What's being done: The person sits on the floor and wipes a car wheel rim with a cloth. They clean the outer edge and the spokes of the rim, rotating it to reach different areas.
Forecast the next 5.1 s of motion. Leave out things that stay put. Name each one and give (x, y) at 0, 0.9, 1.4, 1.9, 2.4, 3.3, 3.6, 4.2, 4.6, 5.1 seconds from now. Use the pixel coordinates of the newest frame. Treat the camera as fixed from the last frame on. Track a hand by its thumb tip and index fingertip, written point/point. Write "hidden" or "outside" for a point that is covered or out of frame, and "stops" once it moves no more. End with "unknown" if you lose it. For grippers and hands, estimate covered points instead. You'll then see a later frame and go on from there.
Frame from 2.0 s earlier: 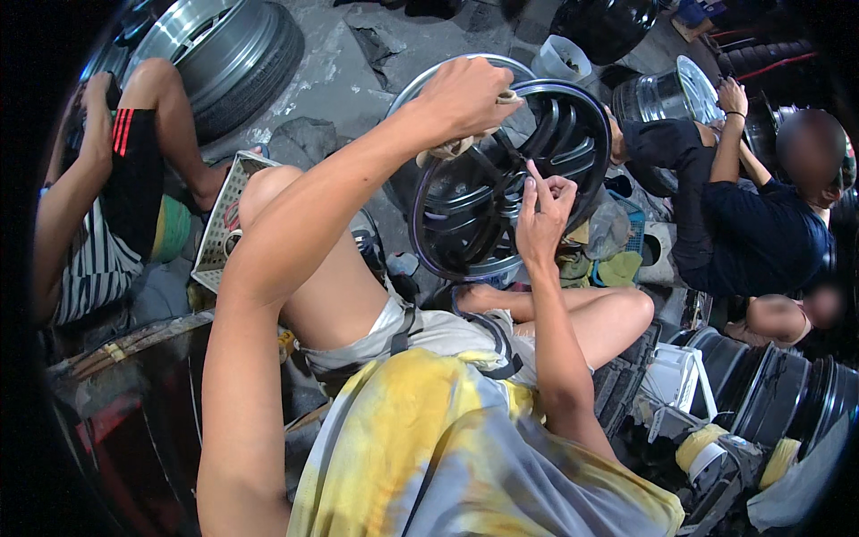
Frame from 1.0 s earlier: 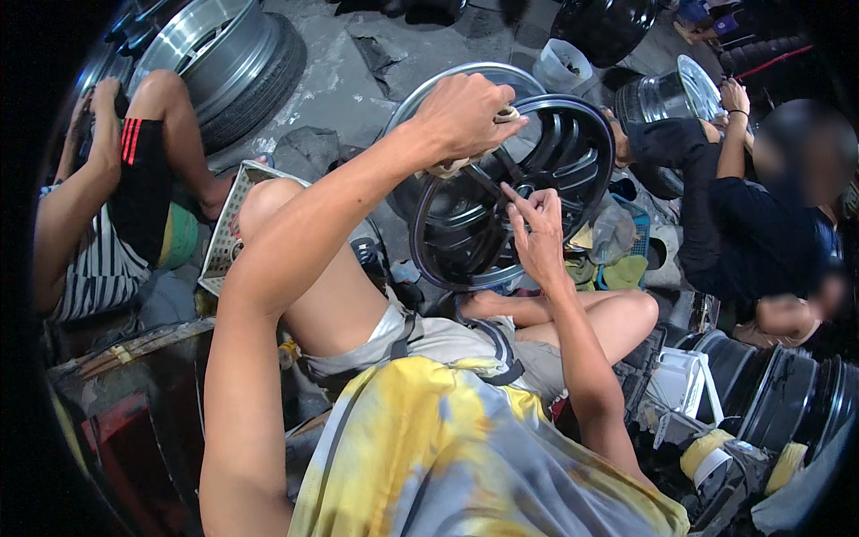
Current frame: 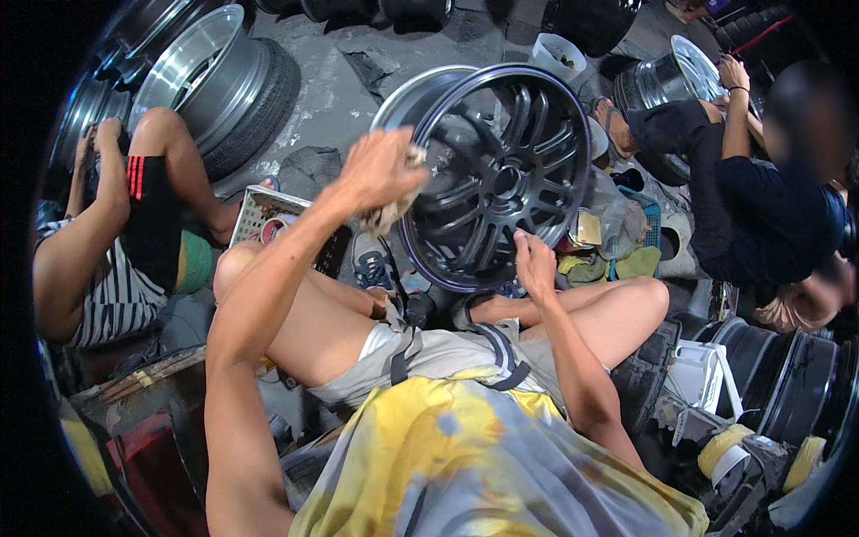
dark grey multi-spoke wheel rim: (499, 179) (494, 185) (505, 192) (530, 205) (554, 198) (494, 196) (500, 196) stops
beige cloth: (392, 204) (504, 84) (515, 96) hidden hidden (521, 96) (523, 97) (517, 99) (519, 99) (479, 143)
small dark sandpaper pad: (519, 236) (550, 113) (546, 164) (538, 127) (540, 127) (553, 109) (592, 122) (556, 141) (545, 160) (516, 170)
left hand: (426, 166)/(402, 152) (491, 89)/(489, 76) (519, 105)/(501, 89) (524, 134)/(523, 119) (517, 133)/(513, 122) (530, 103)/(527, 90) (538, 105)/(530, 84) (521, 98)/(524, 77) (522, 98)/(524, 79) (522, 95)/(518, 84)
right hand: (522, 232)/(520, 233) (553, 141)/(544, 115) (548, 178)/(544, 161) (547, 138)/(544, 135) (643, 211)/(640, 205) (555, 112)/(551, 94) (593, 123)/(591, 114) (560, 160)/(553, 142) (553, 180)/(545, 161) (521, 167)/(515, 152)

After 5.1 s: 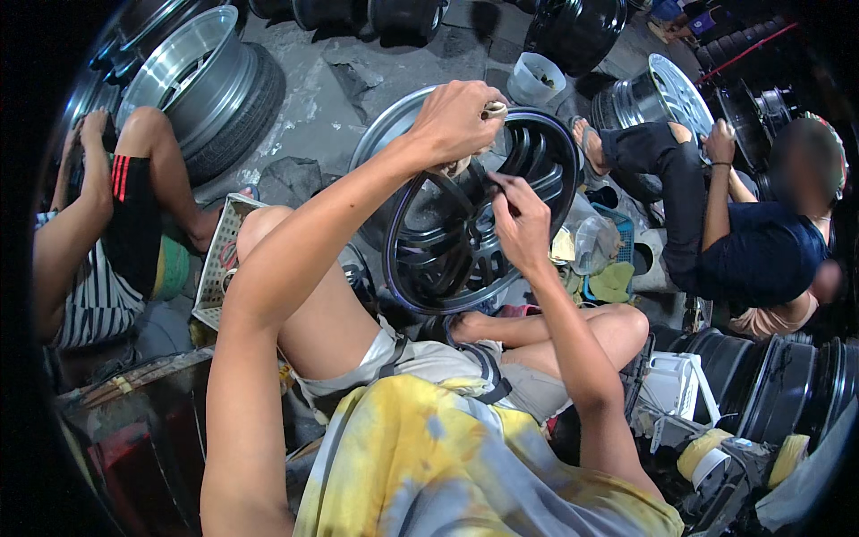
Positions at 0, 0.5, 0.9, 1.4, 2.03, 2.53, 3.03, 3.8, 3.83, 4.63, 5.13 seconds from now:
dark grey multi-spoke wheel rim: (482, 215) (456, 179) (425, 183) (438, 187) stops
beige cloth: (459, 161) (355, 164) (317, 207) (363, 172) (365, 172) (348, 203) (336, 188) (404, 209) (414, 221) (410, 235) (439, 246)
small dark sandpaper pad: (494, 188) (557, 215) (530, 243) (475, 260) (406, 262) (532, 249) (477, 262) (547, 206) (550, 211) (563, 176) (568, 161)
left hand: (503, 115)/(500, 103) (390, 121)/(369, 118) (329, 170)/(321, 165) (407, 139)/(398, 127) (401, 150)/(392, 135) (369, 184)/(367, 170) (352, 160)/(367, 142) (433, 193)/(421, 172) (440, 211)/(436, 185) (432, 264)/(444, 245) (450, 279)/(465, 257)
right hand: (499, 186)/(494, 170) (552, 212)/(553, 218) (537, 234)/(535, 237) (477, 270)/(473, 262) (412, 267)/(416, 263) (528, 238)/(530, 239) (483, 241)/(477, 251) (556, 202)/(553, 206) (560, 200)/(556, 203) (561, 168)/(573, 171) (560, 163)/(567, 162)

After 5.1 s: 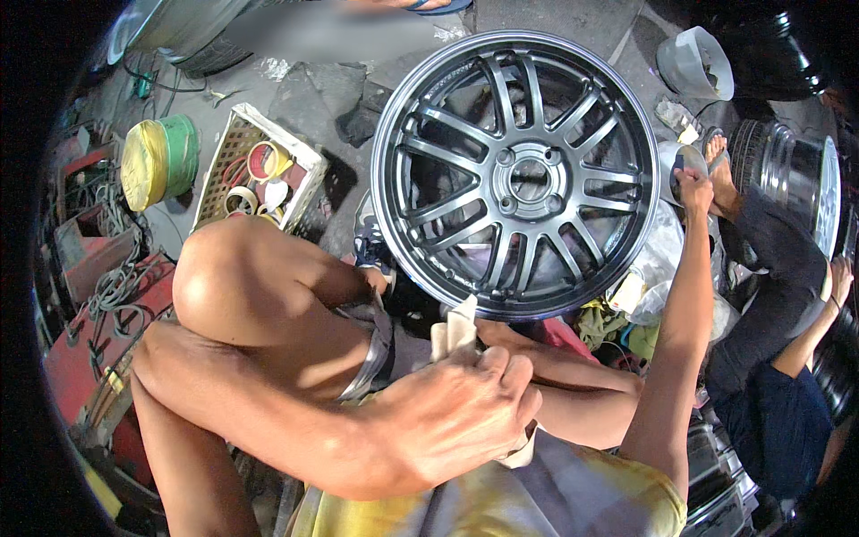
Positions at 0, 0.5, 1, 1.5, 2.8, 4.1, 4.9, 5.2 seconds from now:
beige cloth: (460, 342) (488, 403) (593, 291) (581, 261) (410, 349) (431, 344) (427, 336) (453, 340)
small dark sandpaper pad: (686, 172) (676, 177) (696, 195) hidden hidden hidden hidden hidden
left hand: (451, 410)/(485, 384) (469, 431)/(490, 411) (617, 221)/(634, 272) (554, 133)/(653, 214) (431, 176)/(488, 274) (384, 129)/(374, 118) (344, 142)/(344, 123) (452, 357)/(472, 285)
right hand: (675, 169)/(683, 170) (670, 177)/(678, 172) (698, 192)/(693, 198) (556, 313)/(553, 305) (414, 321)/(435, 307) (445, 320)/(454, 311) (440, 318)/(445, 305) (464, 313)/(465, 295)

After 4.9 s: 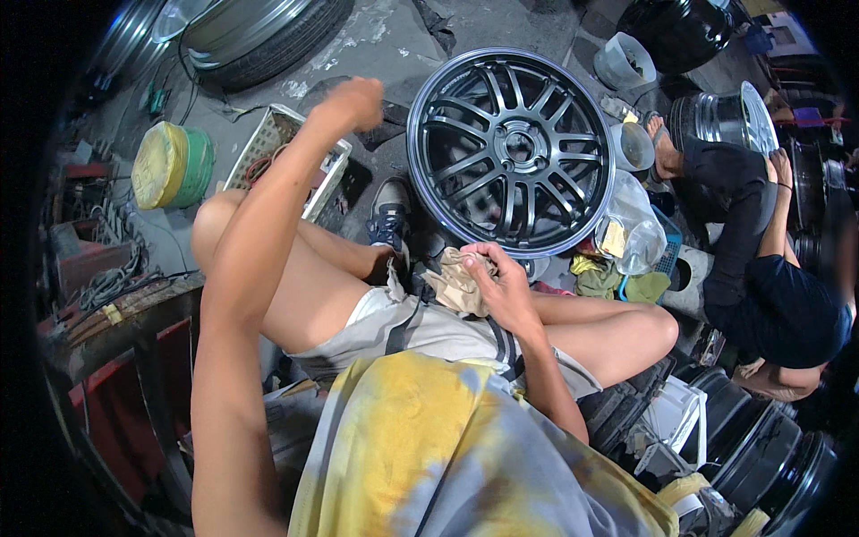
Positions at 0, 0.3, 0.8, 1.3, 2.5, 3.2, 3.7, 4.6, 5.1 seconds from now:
beige cloth: (456, 282) (481, 280) (467, 273) (506, 259) hidden hidden hidden (463, 256) (454, 185)
left hand: (379, 124)/(376, 114) (484, 289)/(488, 233) (469, 279)/(476, 253) (501, 264)/(506, 240) (482, 316)/(486, 306) (474, 317)/(485, 309) (470, 319)/(480, 310) (477, 232)/(484, 214) (433, 177)/(454, 156)
right hand: (468, 258)/(468, 251) (488, 247)/(486, 237) (492, 271)/(501, 251) (511, 263)/(508, 254) (566, 225)/(571, 212) (478, 212)/(474, 189) (489, 204)/(490, 181) (522, 193)/(519, 183) (566, 225)/(563, 227)

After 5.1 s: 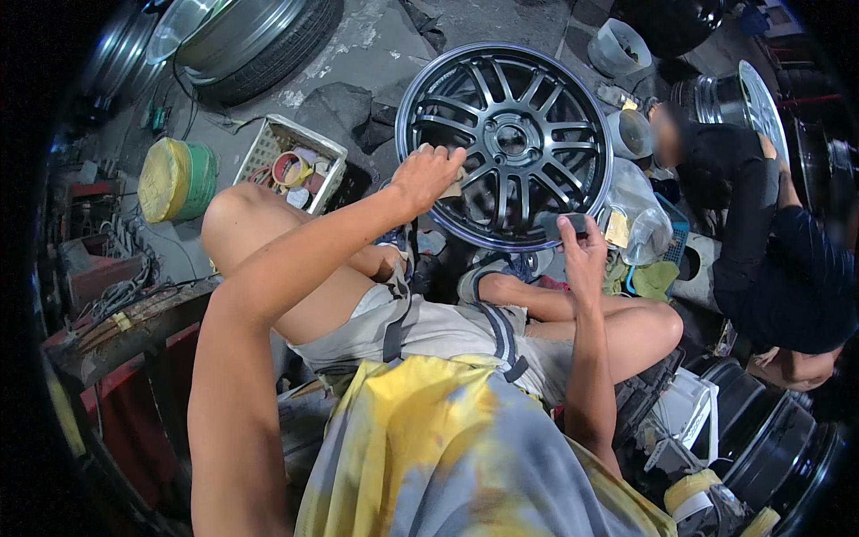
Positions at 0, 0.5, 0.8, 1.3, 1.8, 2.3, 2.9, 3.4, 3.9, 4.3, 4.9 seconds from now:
dark grey multi-spoke wheel rim: (507, 142) (507, 142) (507, 142) (507, 142) (507, 142) (506, 149) (502, 129) (497, 134) (509, 157) (513, 159) (516, 153)
beige cloth: (450, 183) (456, 97) (485, 71) (515, 103) (451, 139) (387, 104) (418, 45) (496, 22) (531, 54) (540, 59) hidden
small dark sandpaper pad: (573, 224) (551, 225) (555, 227) (569, 217) (584, 216) (610, 225) (571, 228) (558, 227) (513, 200) (501, 204) (545, 181)
left hand: (429, 176)/(448, 154) (476, 114)/(485, 102) (480, 76)/(487, 65) (534, 131)/(544, 110) (449, 161)/(451, 158) (431, 86)/(415, 67) (452, 19)/(439, 2) (500, 23)/(476, 12) (524, 50)/(511, 41) (535, 52)/(524, 45) (544, 49)/(534, 41)
right hand: (563, 217)/(561, 219) (540, 220)/(540, 218) (545, 222)/(549, 218) (560, 212)/(561, 208) (575, 212)/(577, 205) (617, 211)/(612, 217) (576, 210)/(564, 217) (544, 228)/(546, 224) (513, 208)/(514, 191) (503, 208)/(500, 190) (548, 202)/(543, 188)

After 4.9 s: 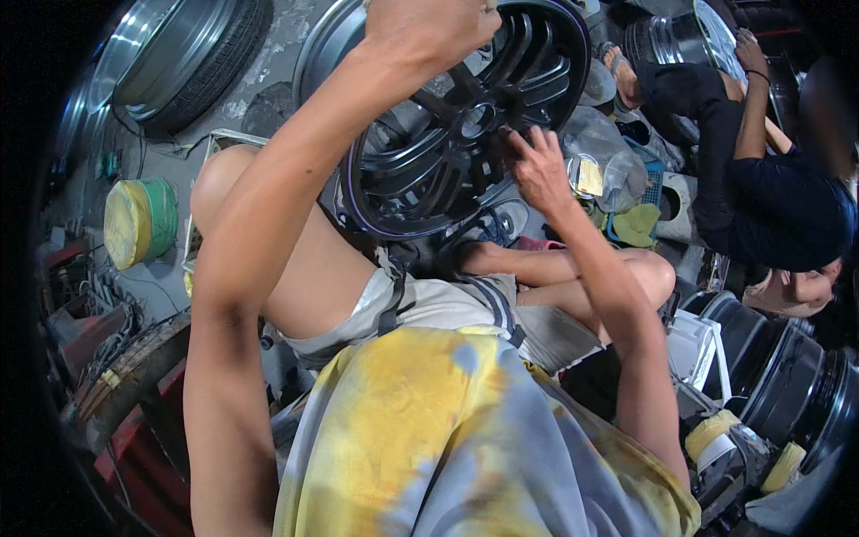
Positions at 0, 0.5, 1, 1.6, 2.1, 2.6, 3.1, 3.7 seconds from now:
small dark sandpaper pad: (507, 141) (498, 149) (499, 136) (484, 107) (503, 170) (481, 158) (469, 160) (469, 159)
left hand: (483, 2)/outside outside outside outside outside outside outside outside
right hand: (513, 161)/(507, 148) (502, 166)/(496, 137) (495, 141)/(497, 120) (491, 99)/(485, 91) (499, 178)/(496, 155) (480, 168)/(476, 147) (475, 168)/(470, 149) (463, 170)/(462, 152)

